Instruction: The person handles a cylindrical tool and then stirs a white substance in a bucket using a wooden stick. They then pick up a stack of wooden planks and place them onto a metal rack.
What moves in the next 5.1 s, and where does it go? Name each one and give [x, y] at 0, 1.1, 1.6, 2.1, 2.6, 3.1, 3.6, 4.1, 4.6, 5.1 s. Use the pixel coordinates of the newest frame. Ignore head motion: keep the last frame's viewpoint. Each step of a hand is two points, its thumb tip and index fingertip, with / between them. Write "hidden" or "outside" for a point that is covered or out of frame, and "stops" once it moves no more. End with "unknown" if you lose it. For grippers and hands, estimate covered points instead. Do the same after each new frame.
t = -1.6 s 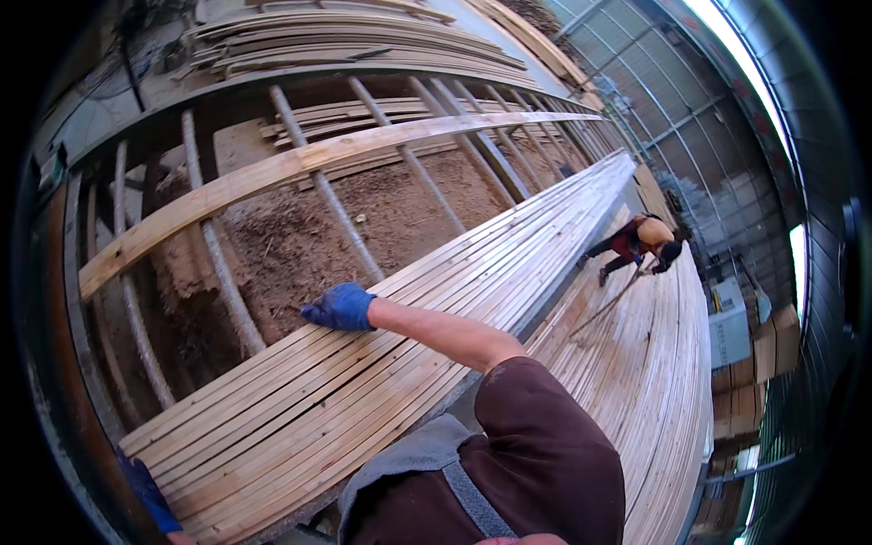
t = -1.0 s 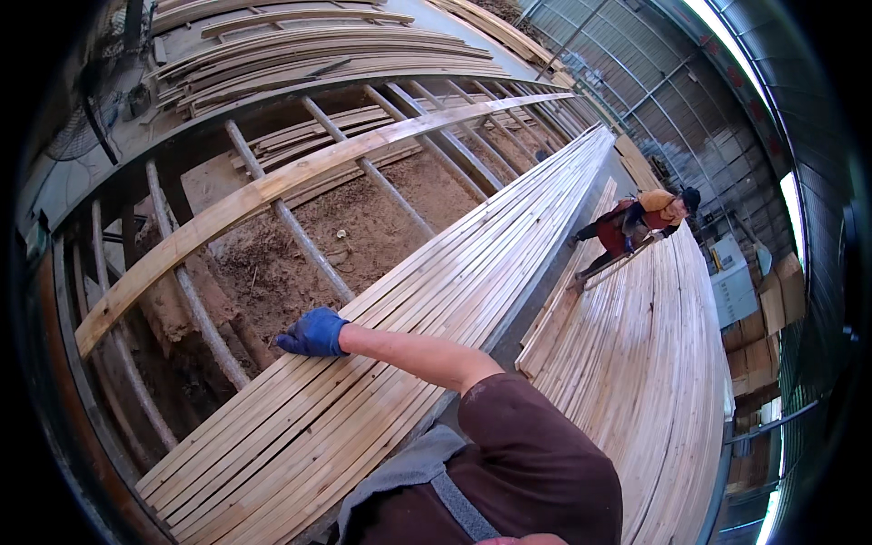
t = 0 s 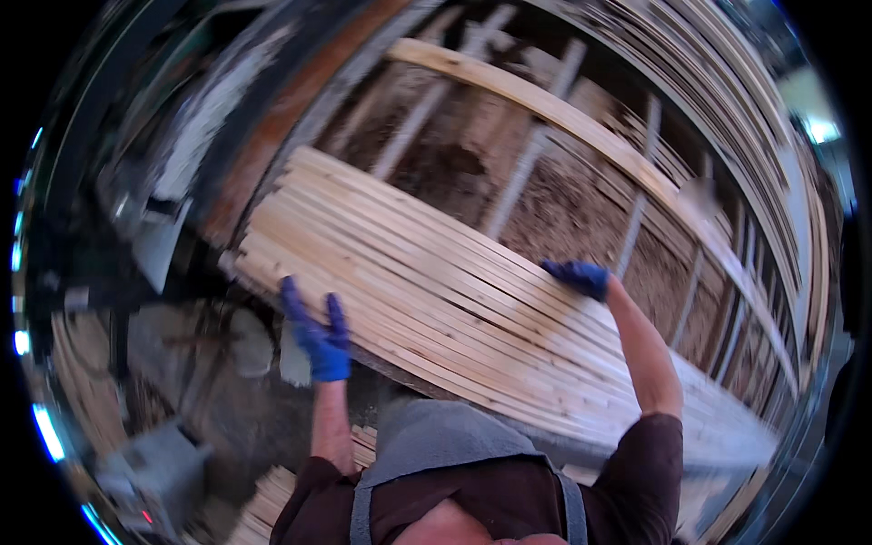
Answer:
stack of long wooden planks: [463, 313] [440, 262] [546, 362] [617, 387] [635, 391] [643, 393] [669, 403] [688, 409] [748, 436] [748, 436]
pair of thin wooden slats: hidden hidden hidden hidden hidden hidden [715, 338] [744, 358] stops
small bunch of wooden slats: hidden hidden hidden hidden hidden hidden hidden [638, 354] [668, 339] [659, 358]
left hand: [330, 297]/[290, 280] [311, 262]/[281, 254] [305, 270]/[279, 252] [517, 258]/[515, 240] [505, 256]/[501, 239] [514, 261]/[514, 237] [539, 230]/[545, 209] [580, 290]/[577, 284] [577, 277]/[556, 265] [560, 328]/[563, 299]
right hand: [549, 271]/[543, 268] [534, 240]/[525, 242] [525, 230]/[530, 232] [602, 302]/[607, 308] [639, 335]/[643, 330] [631, 335]/[630, 321] [639, 342]/[645, 327] [621, 364]/[614, 344] [649, 349]/[658, 330] [634, 363]/[644, 347]

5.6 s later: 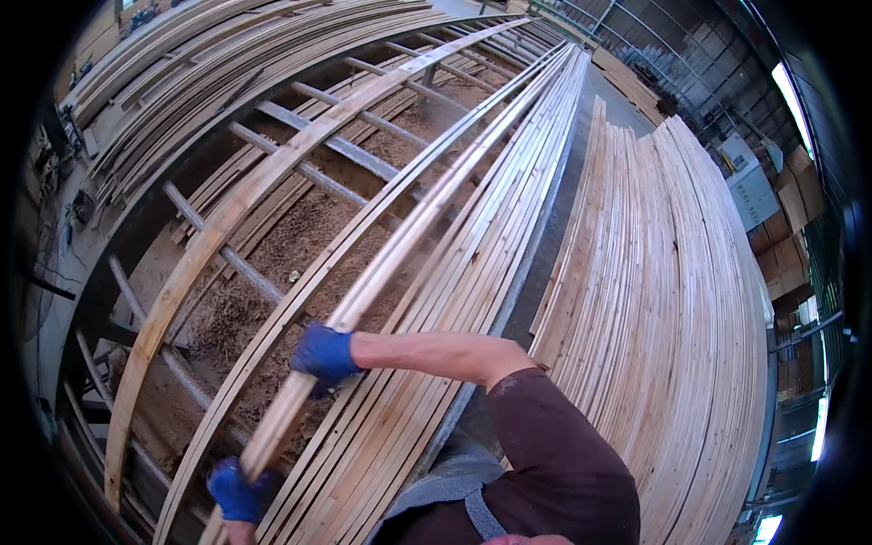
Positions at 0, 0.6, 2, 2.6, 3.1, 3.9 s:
small bunch of wooden slats: [334, 334] [299, 344] [298, 346] hidden hidden hidden
small bunch of wooden slats: hidden hidden [343, 351] [345, 339] [347, 335] [371, 348]
left hand: [266, 478]/[238, 467] [248, 468]/[221, 456] [271, 492]/[261, 489] [279, 477]/[248, 466] [290, 479]/[250, 467] [309, 488]/[265, 474]
right hand: [319, 395]/[308, 367] [291, 423]/[276, 394] [320, 424]/[307, 406] [348, 350]/[334, 319] [360, 356]/[337, 326] [355, 415]/[345, 390]

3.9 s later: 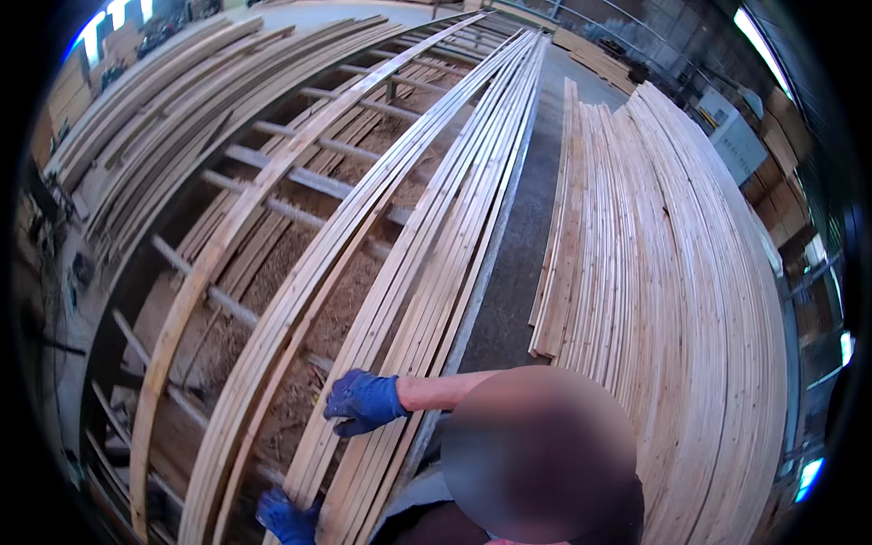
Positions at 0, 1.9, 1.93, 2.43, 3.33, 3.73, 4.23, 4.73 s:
stack of long wooden planks: [416, 361] [416, 361] [416, 361] [340, 449] [310, 507] [295, 484] [303, 514] [294, 496]
small bunch of wooden slats: [354, 361] [308, 380] [308, 380] [308, 380] hidden hidden hidden hidden
long wooden slat: hidden [346, 395] [343, 399] [309, 440] hidden hidden hidden hidden
left hand: [316, 501]/[273, 490] [322, 499]/[298, 496] [324, 501]/[300, 497] [334, 511]/[322, 506] [331, 513]/[303, 510] [315, 509]/[277, 512] outside outside
right hand: [342, 425]/[331, 402] [344, 427]/[334, 420] [348, 428]/[337, 421] [328, 414]/[324, 410] [346, 427]/[338, 423] [231, 342]/[234, 330] [270, 382]/[276, 374] [267, 408]/[267, 395]

